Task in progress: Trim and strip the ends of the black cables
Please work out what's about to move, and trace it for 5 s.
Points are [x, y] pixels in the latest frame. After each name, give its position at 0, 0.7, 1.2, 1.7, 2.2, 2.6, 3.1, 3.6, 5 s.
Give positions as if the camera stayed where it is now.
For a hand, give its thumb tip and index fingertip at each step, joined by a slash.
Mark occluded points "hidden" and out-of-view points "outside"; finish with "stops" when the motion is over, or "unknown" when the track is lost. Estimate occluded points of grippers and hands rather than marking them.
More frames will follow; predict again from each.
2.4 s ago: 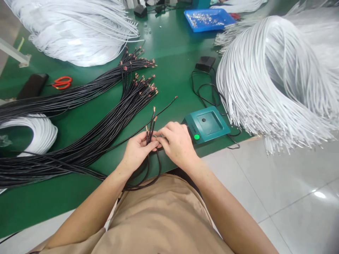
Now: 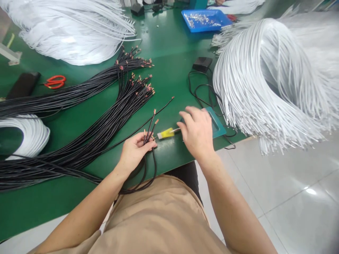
left hand: [157, 143]/[153, 135] [154, 145]/[154, 139] [154, 146]/[149, 146] [155, 146]/[154, 132] [157, 144]/[158, 133] [159, 142]/[156, 132] [161, 141]/[157, 133] [161, 142]/[157, 134] [155, 145]/[155, 135]
right hand: [178, 123]/[178, 118] [157, 146]/[163, 157] [153, 141]/[155, 141] [154, 140]/[155, 138] [162, 140]/[160, 143] [175, 131]/[173, 135] [176, 130]/[173, 134] [176, 130]/[173, 135] [157, 135]/[158, 140]

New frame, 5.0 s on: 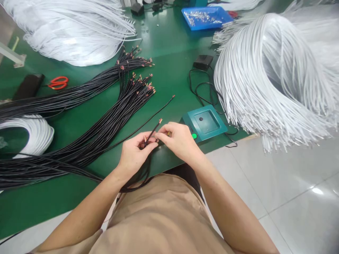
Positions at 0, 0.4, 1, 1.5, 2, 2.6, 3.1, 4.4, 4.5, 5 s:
small bunch of black cables: [146, 143] [146, 142] [148, 142] [150, 141] [151, 141] [146, 142] [147, 146] [158, 155] [158, 156] [153, 160]
left hand: [156, 143]/[156, 134] [155, 143]/[153, 135] [158, 141]/[154, 134] [160, 139]/[156, 133] [161, 139]/[158, 133] [156, 144]/[153, 134] [153, 146]/[154, 137] [154, 155]/[157, 142] [159, 158]/[159, 142] [155, 152]/[153, 138]
right hand: [158, 133]/[159, 139] [158, 137]/[159, 145] [162, 130]/[159, 130] [173, 130]/[171, 132] [177, 123]/[176, 113] [153, 139]/[152, 140] [166, 128]/[163, 140] [156, 137]/[160, 134] [157, 136]/[162, 134] [176, 126]/[177, 139]

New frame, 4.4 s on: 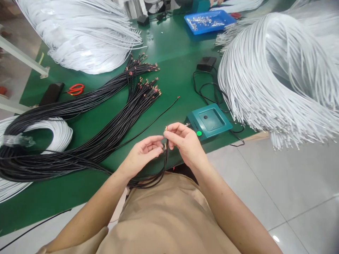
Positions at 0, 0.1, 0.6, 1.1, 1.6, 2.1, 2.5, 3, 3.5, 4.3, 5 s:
small bunch of black cables: [166, 151] [166, 152] [162, 155] [163, 155] [160, 156] [159, 154] [160, 149] [162, 146] [164, 147] [158, 149] [160, 149]
left hand: [162, 151]/[164, 139] [166, 154]/[166, 140] [163, 148]/[160, 136] [163, 147]/[159, 132] [162, 148]/[162, 132] [161, 146]/[164, 137] [163, 139]/[160, 132] [165, 136]/[162, 130] [168, 137]/[164, 132] [160, 140]/[158, 129] [164, 139]/[163, 129]
right hand: [164, 133]/[167, 131] [165, 132]/[169, 131] [182, 123]/[183, 135] [162, 146]/[161, 141] [165, 142]/[161, 143] [166, 141]/[162, 142] [176, 128]/[173, 129] [182, 128]/[178, 130] [180, 126]/[177, 129] [165, 133]/[163, 134] [178, 128]/[177, 129]

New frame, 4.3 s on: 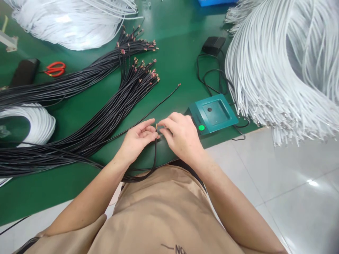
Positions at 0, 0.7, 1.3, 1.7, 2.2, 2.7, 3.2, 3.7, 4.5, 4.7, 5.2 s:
small bunch of black cables: [156, 145] [158, 145] [163, 142] [161, 142] [158, 149] [168, 161] [166, 195] [166, 195] hidden hidden hidden
single black cable: [151, 111] [151, 111] [151, 111] [151, 111] [151, 111] [151, 111] [151, 111] [162, 96] [156, 138] stops
left hand: [158, 134]/[155, 121] [162, 132]/[161, 121] [167, 132]/[165, 121] [166, 132]/[163, 122] [159, 136]/[154, 120] [165, 145]/[160, 124] [149, 131]/[148, 119] [178, 93]/[176, 91] [157, 138]/[154, 117] [155, 138]/[156, 121] [156, 139]/[157, 125]
right hand: [164, 126]/[161, 127] [179, 120]/[177, 121] [182, 120]/[177, 123] [193, 108]/[192, 98] [160, 135]/[157, 132] [182, 126]/[169, 131] [171, 150]/[173, 157] [146, 155]/[150, 156] [168, 121]/[163, 125] [163, 123]/[159, 129] [156, 129]/[157, 133]

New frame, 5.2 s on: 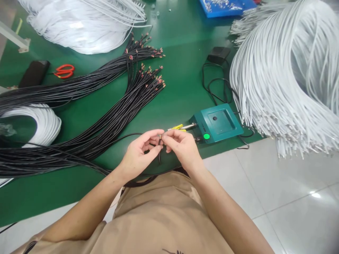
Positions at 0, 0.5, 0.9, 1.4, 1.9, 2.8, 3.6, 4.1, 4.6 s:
single black cable: [159, 146] [160, 148] [156, 143] [157, 147] [159, 148] [163, 146] [161, 146] [166, 143] [168, 144]
left hand: [161, 146]/[162, 132] [161, 145]/[160, 135] [158, 142]/[156, 133] [158, 143]/[159, 136] [162, 140]/[161, 132] [169, 137]/[168, 130] [164, 140]/[161, 125] [169, 138]/[165, 128] [172, 138]/[168, 131]
right hand: [162, 136]/[163, 140] [165, 137]/[165, 139] [161, 143]/[161, 150] [162, 135]/[162, 143] [172, 132]/[171, 135] [187, 127]/[183, 127] [164, 133]/[165, 135] [185, 130]/[183, 132] [187, 126]/[183, 131]

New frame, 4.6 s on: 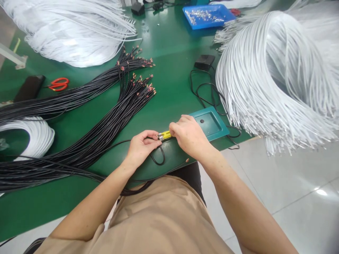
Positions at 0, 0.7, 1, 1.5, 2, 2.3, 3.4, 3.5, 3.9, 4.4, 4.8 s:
single black cable: [161, 148] [156, 148] [154, 152] [164, 188] [155, 171] [155, 171] [157, 173] [157, 173] [157, 173] [163, 175] [162, 150]
thick bundle of black cables: [118, 120] [118, 120] [118, 120] [118, 120] [124, 129] [125, 134] [136, 124] [137, 125] [137, 120] [164, 163] [147, 159]
left hand: [162, 142]/[159, 135] [156, 143]/[151, 133] [154, 149]/[144, 140] [120, 120]/[110, 109] [129, 126]/[126, 121] [100, 104]/[100, 103] [140, 128]/[140, 113] [138, 127]/[140, 117] [141, 125]/[141, 123] [155, 150]/[156, 142] [155, 148]/[155, 145]
right hand: [175, 130]/[173, 135] [174, 126]/[173, 123] [152, 144]/[151, 142] [157, 189]/[156, 190] [148, 157]/[153, 160] [148, 156]/[154, 160] [148, 158]/[153, 160] [148, 158]/[153, 160] [147, 158]/[152, 159] [148, 156]/[151, 159] [163, 143]/[159, 143]

